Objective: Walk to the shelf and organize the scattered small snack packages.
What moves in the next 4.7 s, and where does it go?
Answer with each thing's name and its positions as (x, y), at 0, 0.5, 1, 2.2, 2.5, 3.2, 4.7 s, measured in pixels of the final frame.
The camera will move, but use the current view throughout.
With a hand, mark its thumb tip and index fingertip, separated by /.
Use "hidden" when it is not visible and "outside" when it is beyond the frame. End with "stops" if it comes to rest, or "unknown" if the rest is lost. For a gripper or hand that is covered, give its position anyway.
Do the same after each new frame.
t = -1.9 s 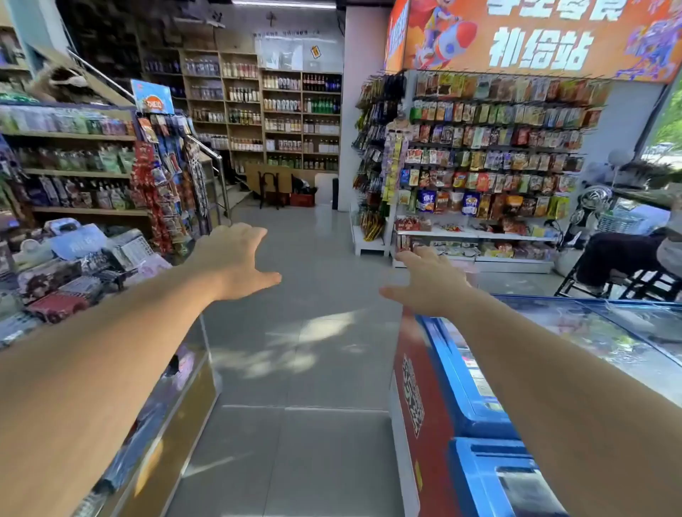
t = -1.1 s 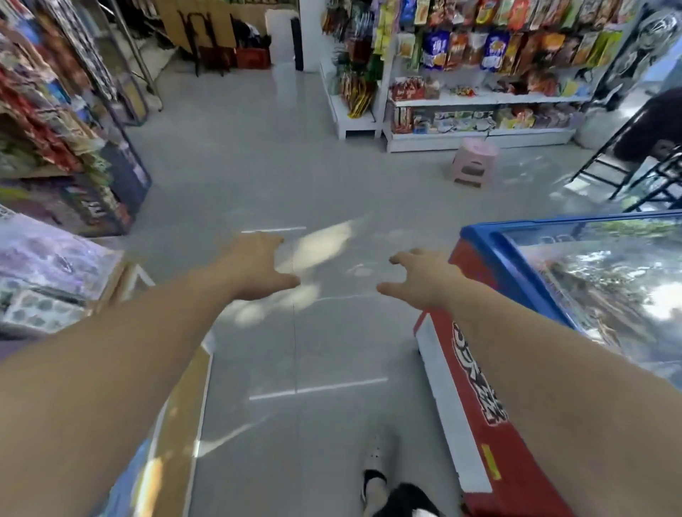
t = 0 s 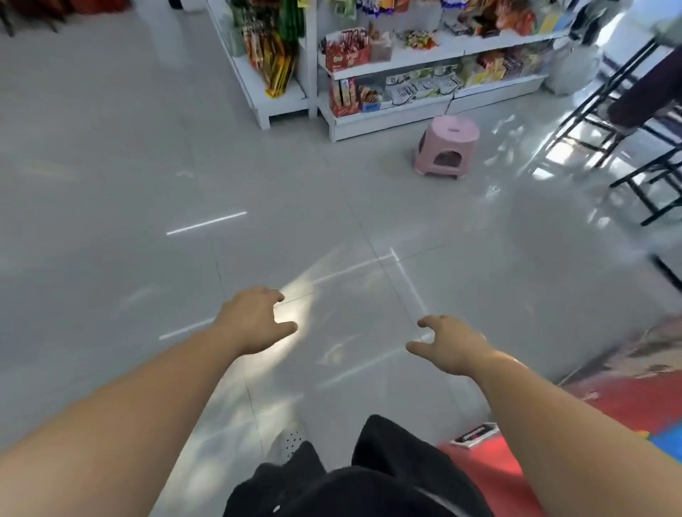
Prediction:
left hand: (296, 324)/(282, 299) (385, 184)/(373, 173) (444, 111)/(432, 110) (489, 6)/(474, 12) outside/(445, 4) (438, 12)/(425, 16) (426, 50)/(415, 44)
right hand: (407, 342)/(420, 321) (451, 207)/(458, 206) (483, 128)/(488, 133) (516, 17)/(515, 25) (487, 1)/(488, 7) (453, 15)/(451, 20) (445, 47)/(444, 45)

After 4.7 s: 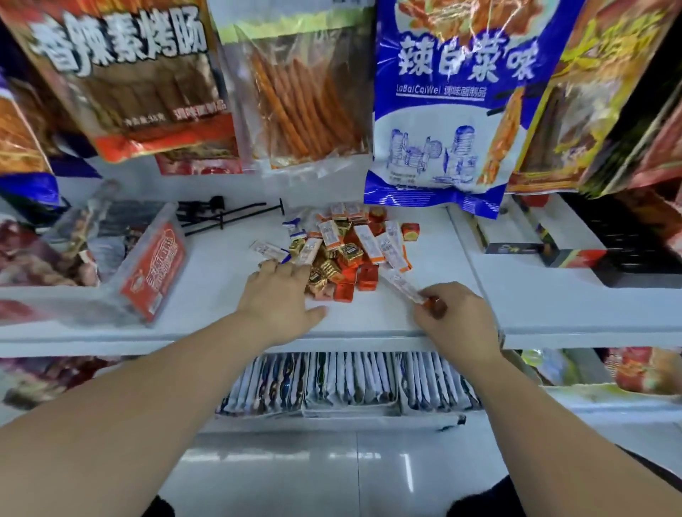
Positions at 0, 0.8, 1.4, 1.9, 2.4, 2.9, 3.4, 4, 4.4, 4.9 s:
white and orange chocolate bar: (408, 289) (408, 273) (486, 271) (474, 265) (472, 264) (472, 264) (472, 264) (472, 264) hidden hidden
white and orange chocolate bar: (309, 252) (316, 246) (440, 264) (451, 260) (451, 260) (451, 260) (451, 260) (451, 260) (451, 260) hidden
white and orange chocolate bar: (369, 243) (369, 243) (369, 243) (369, 243) (369, 243) (377, 251) (374, 247) (364, 248) (419, 260) (445, 265)
white and orange chocolate bar: (391, 252) (391, 252) (391, 252) (391, 252) (391, 252) (392, 252) (397, 244) (379, 244) (472, 256) (484, 259)
left hand: (328, 307)/(308, 267) (304, 257)/(308, 245) (433, 273)/(437, 265) (399, 270)/(394, 258) (382, 274)/(380, 260) (389, 258)/(368, 244) (370, 243)/(363, 234) (360, 238)/(354, 228) (412, 247)/(415, 237) (447, 248)/(431, 238)
right hand: (420, 307)/(421, 297) (430, 281)/(422, 291) (499, 272)/(499, 270) (485, 269)/(484, 266) (407, 252)/(409, 259) (393, 258)/(400, 267) (386, 246)/(390, 240) (374, 250)/(383, 250) (472, 247)/(473, 249) (490, 258)/(487, 267)

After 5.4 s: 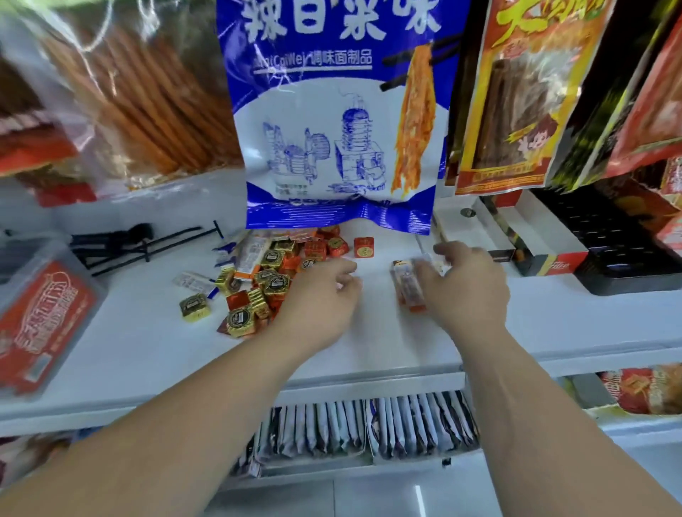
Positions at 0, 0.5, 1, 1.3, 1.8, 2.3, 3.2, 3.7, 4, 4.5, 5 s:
white and orange chocolate bar: (430, 282) (409, 290) hidden hidden hidden hidden hidden hidden hidden hidden hidden
white and orange chocolate bar: (252, 257) (252, 257) (253, 253) (252, 251) (248, 242) (369, 281) (407, 282) (407, 282) hidden hidden hidden
white and orange chocolate bar: hidden (269, 232) (274, 227) (281, 227) (345, 249) (431, 273) (441, 274) (435, 269) stops
white and blue chocolate bar: (197, 284) (197, 284) (197, 284) (197, 284) (197, 284) (197, 284) (197, 284) (197, 284) (207, 282) (214, 275) (199, 248)
white and orange chocolate bar: hidden hidden hidden hidden hidden hidden hidden (279, 230) (279, 230) (265, 235) (209, 241)
left hand: (354, 276)/(356, 262) (218, 273)/(214, 258) (255, 265)/(245, 257) (255, 265)/(246, 260) (236, 252)/(234, 248) (367, 278)/(359, 264) (354, 269)/(352, 265) (182, 280)/(175, 264) (196, 287)/(186, 272) (208, 287)/(195, 266) (177, 243)/(172, 234)
right hand: (422, 256)/(436, 246) (286, 261)/(292, 271) (285, 218)/(304, 235) (283, 231)/(304, 238) (356, 260)/(363, 271) (436, 276)/(445, 288) (442, 244)/(448, 251) (287, 249)/(295, 257) (282, 218)/(292, 235) (268, 233)/(283, 241) (214, 245)/(219, 237)

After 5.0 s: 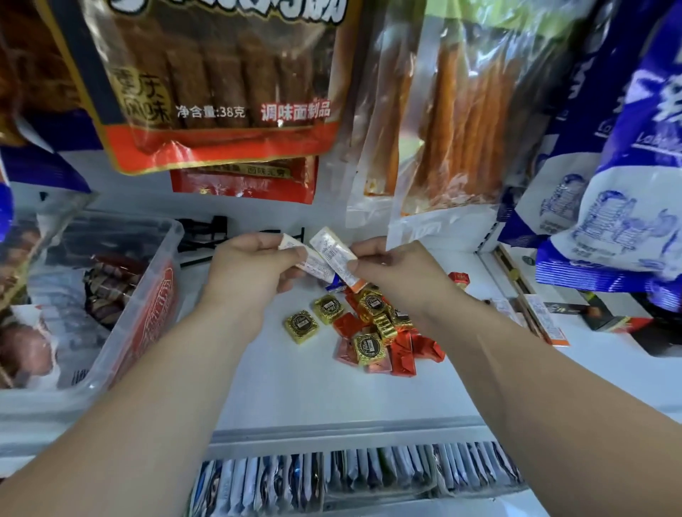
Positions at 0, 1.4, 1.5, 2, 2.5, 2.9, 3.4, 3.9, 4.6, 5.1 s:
white and blue chocolate bar: (308, 260) (495, 310) (496, 310) hidden hidden hidden hidden hidden hidden hidden
white and orange chocolate bar: (339, 258) (537, 316) (536, 315) (537, 313) (537, 311) (537, 311) (537, 311) (537, 311) hidden hidden
bunch of white and blue chocolate bars: (316, 266) (316, 266) (316, 266) (316, 266) (316, 266) (319, 265) (323, 269) (309, 261) (323, 253) (450, 332)
bunch of white and orange chocolate bars: (352, 264) (352, 264) (352, 264) (352, 264) (352, 264) (349, 270) (348, 273) (341, 273) (387, 262) (544, 329)
left hand: (302, 255)/(293, 243) (513, 306)/(486, 293) (519, 305)/(489, 294) (421, 294)/(423, 283) (335, 274)/(313, 253) (336, 285)/(316, 263) (324, 274)/(314, 257) (309, 283)/(300, 270) (315, 260)/(317, 261) (452, 333)/(455, 317)
right hand: (350, 265)/(348, 256) (545, 322)/(547, 342) (544, 319)/(541, 334) (516, 294)/(510, 306) (378, 251)/(373, 251) (364, 255)/(356, 247) (337, 259)/(362, 257) (334, 275)/(356, 254) (387, 250)/(390, 243) (548, 333)/(541, 322)

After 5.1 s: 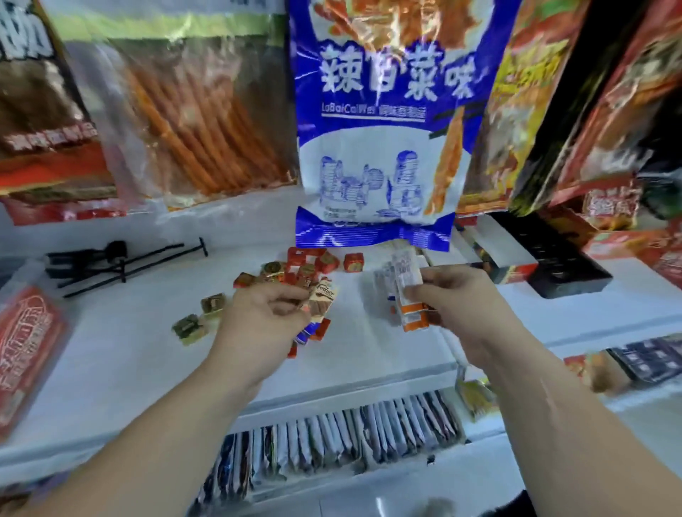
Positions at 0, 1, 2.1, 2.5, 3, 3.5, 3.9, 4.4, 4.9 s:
bunch of white and blue chocolate bars: (315, 308) (389, 292) (379, 295) (375, 296) (375, 296) (375, 296) hidden hidden hidden
bunch of white and orange chocolate bars: (409, 290) (415, 270) (424, 279) stops
red cube candy: (353, 262) (353, 262) (353, 262) (353, 262) (353, 262) (353, 262) (334, 267) (308, 273) (332, 289)
pile of red and gold candies: (282, 282) (282, 282) (282, 282) (264, 309) (243, 316) (235, 320) (239, 310) (155, 317) (155, 317)
left hand: (312, 309)/(311, 294) (383, 295)/(384, 288) (269, 361)/(244, 307) (269, 358)/(235, 283) (239, 372)/(213, 288) (254, 372)/(219, 285) (250, 356)/(219, 283) (219, 333)/(203, 291) (227, 318)/(222, 290)
right hand: (409, 293)/(404, 284) (417, 259)/(424, 244) (327, 288)/(336, 273) (264, 319)/(303, 272) (232, 375)/(272, 271) (263, 317)/(301, 272) (306, 268)/(335, 243) (306, 279)/(295, 267) (330, 285)/(334, 282)

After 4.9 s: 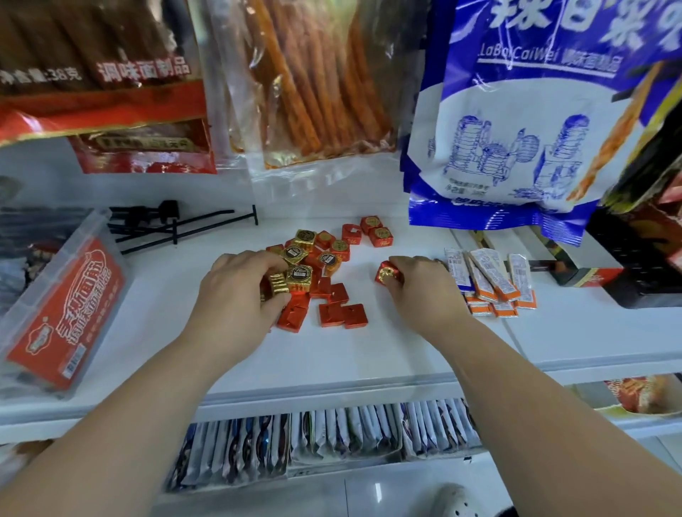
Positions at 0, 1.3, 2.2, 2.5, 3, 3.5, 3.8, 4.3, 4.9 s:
red cube candy: (388, 273) (381, 288) (361, 291) stops
gold cube candy: (278, 284) (338, 283) (338, 283) (338, 283) (334, 283) (347, 301) stops
red cube candy: (380, 237) (380, 237) (380, 237) (378, 243) (375, 257) (386, 300) stops
orange cube candy: (328, 262) (328, 262) (328, 262) (328, 262) (328, 262) (328, 262) (321, 263) (337, 280) (337, 285)
red cube candy: (340, 249) (340, 249) (340, 249) (340, 249) (340, 249) (340, 249) (340, 249) (362, 272) (363, 275)
left hand: (286, 293)/(283, 263) (355, 319)/(344, 309) (331, 295)/(339, 251) (327, 305)/(331, 279) (331, 313)/(348, 285) (338, 309)/(351, 290) (326, 266)/(318, 252) (335, 268)/(338, 268) (302, 235)/(306, 229)
right hand: (391, 269)/(392, 266) (362, 303)/(362, 264) (389, 250)/(385, 224) (395, 267)/(382, 241) (376, 262)/(368, 240) (377, 282)/(374, 283) (369, 251)/(359, 240) (387, 276)/(362, 254) (367, 252)/(352, 234)

